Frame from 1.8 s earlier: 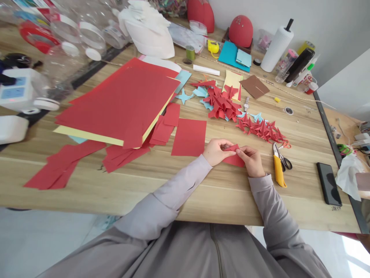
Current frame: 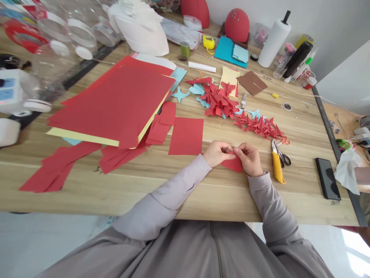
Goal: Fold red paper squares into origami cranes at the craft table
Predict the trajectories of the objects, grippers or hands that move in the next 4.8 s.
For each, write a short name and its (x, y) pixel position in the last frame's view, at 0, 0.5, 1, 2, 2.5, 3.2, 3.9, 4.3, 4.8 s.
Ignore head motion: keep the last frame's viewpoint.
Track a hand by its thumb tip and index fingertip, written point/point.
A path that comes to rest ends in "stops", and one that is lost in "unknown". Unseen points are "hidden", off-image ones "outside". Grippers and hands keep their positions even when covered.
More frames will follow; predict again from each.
folded red origami paper: (234, 162) (234, 162) (235, 159) (232, 154) (231, 155) (228, 158) (228, 159) (224, 147) (231, 150)
left hand: (239, 156)/(234, 155) (236, 152)/(233, 156) (232, 151)/(234, 148) (233, 145)/(231, 143) (234, 146)/(232, 145) (236, 148)/(235, 149) (235, 146)/(233, 148) (225, 133)/(223, 135) (235, 148)/(232, 140)
right hand: (234, 149)/(236, 153) (235, 148)/(237, 153) (239, 146)/(241, 151) (236, 148)/(235, 152) (233, 152)/(236, 154) (229, 154)/(233, 158) (229, 153)/(239, 164) (241, 145)/(238, 156) (238, 146)/(238, 149)

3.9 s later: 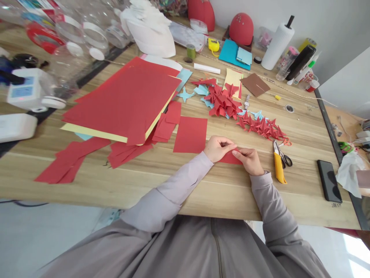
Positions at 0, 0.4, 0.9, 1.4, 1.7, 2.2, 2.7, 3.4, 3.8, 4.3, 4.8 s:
folded red origami paper: (231, 158) (227, 146) (234, 149) (236, 155) (233, 158) (234, 158) (237, 154) (242, 150) (244, 148) (234, 156) (233, 159)
left hand: (237, 146)/(236, 147) (228, 133)/(226, 135) (238, 147)/(235, 140) (238, 145)/(236, 143) (239, 149)/(238, 147) (239, 147)/(237, 145) (240, 150)/(238, 142) (236, 154)/(236, 145) (233, 150)/(233, 142) (240, 149)/(237, 144) (240, 147)/(238, 143)
right hand: (232, 152)/(241, 163) (244, 144)/(240, 156) (240, 146)/(240, 148) (238, 148)/(239, 150) (233, 152)/(234, 153) (233, 154)/(233, 155) (237, 148)/(237, 150) (243, 145)/(242, 146) (247, 143)/(246, 143) (234, 152)/(234, 151) (235, 152)/(234, 153)

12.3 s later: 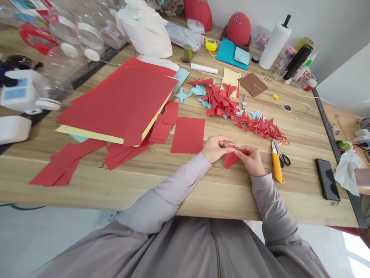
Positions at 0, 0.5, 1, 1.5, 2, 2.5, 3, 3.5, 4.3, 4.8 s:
folded red origami paper: (233, 158) (236, 157) (233, 163) (234, 165) (234, 163) (232, 161) (231, 159) (235, 153) (240, 142) (240, 143)
right hand: (234, 151)/(234, 151) (238, 150)/(238, 149) (234, 152)/(236, 153) (237, 153)/(237, 157) (238, 150)/(238, 155) (236, 152)/(236, 154) (233, 155)/(234, 155) (241, 147)/(241, 142) (237, 148)/(237, 149) (235, 150)/(237, 148)

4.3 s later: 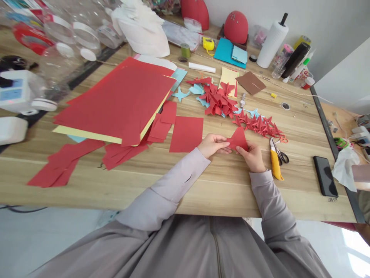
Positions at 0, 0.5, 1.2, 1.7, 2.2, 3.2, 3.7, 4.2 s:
left hand: (233, 145)/(229, 144) (234, 147)/(230, 146) (234, 149)/(230, 149) (234, 149)/(230, 148) (232, 141)/(228, 142) (236, 155)/(233, 149) (237, 149)/(233, 145) (238, 152)/(224, 152)

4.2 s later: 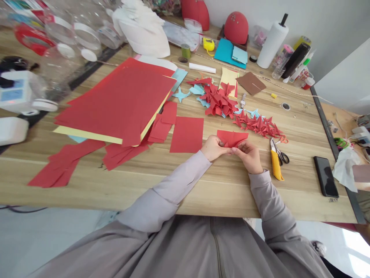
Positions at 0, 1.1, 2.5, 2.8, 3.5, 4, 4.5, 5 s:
left hand: (239, 153)/(224, 152) (238, 153)/(232, 150) (238, 154)/(234, 149) (239, 154)/(233, 150) (238, 154)/(233, 150) (240, 156)/(234, 151) (240, 154)/(234, 148) (240, 152)/(235, 146)
right hand: (232, 149)/(238, 149) (238, 143)/(237, 151) (233, 147)/(233, 150) (234, 146)/(234, 148) (233, 148)/(235, 152) (235, 147)/(235, 149) (237, 143)/(237, 150) (234, 147)/(237, 154)

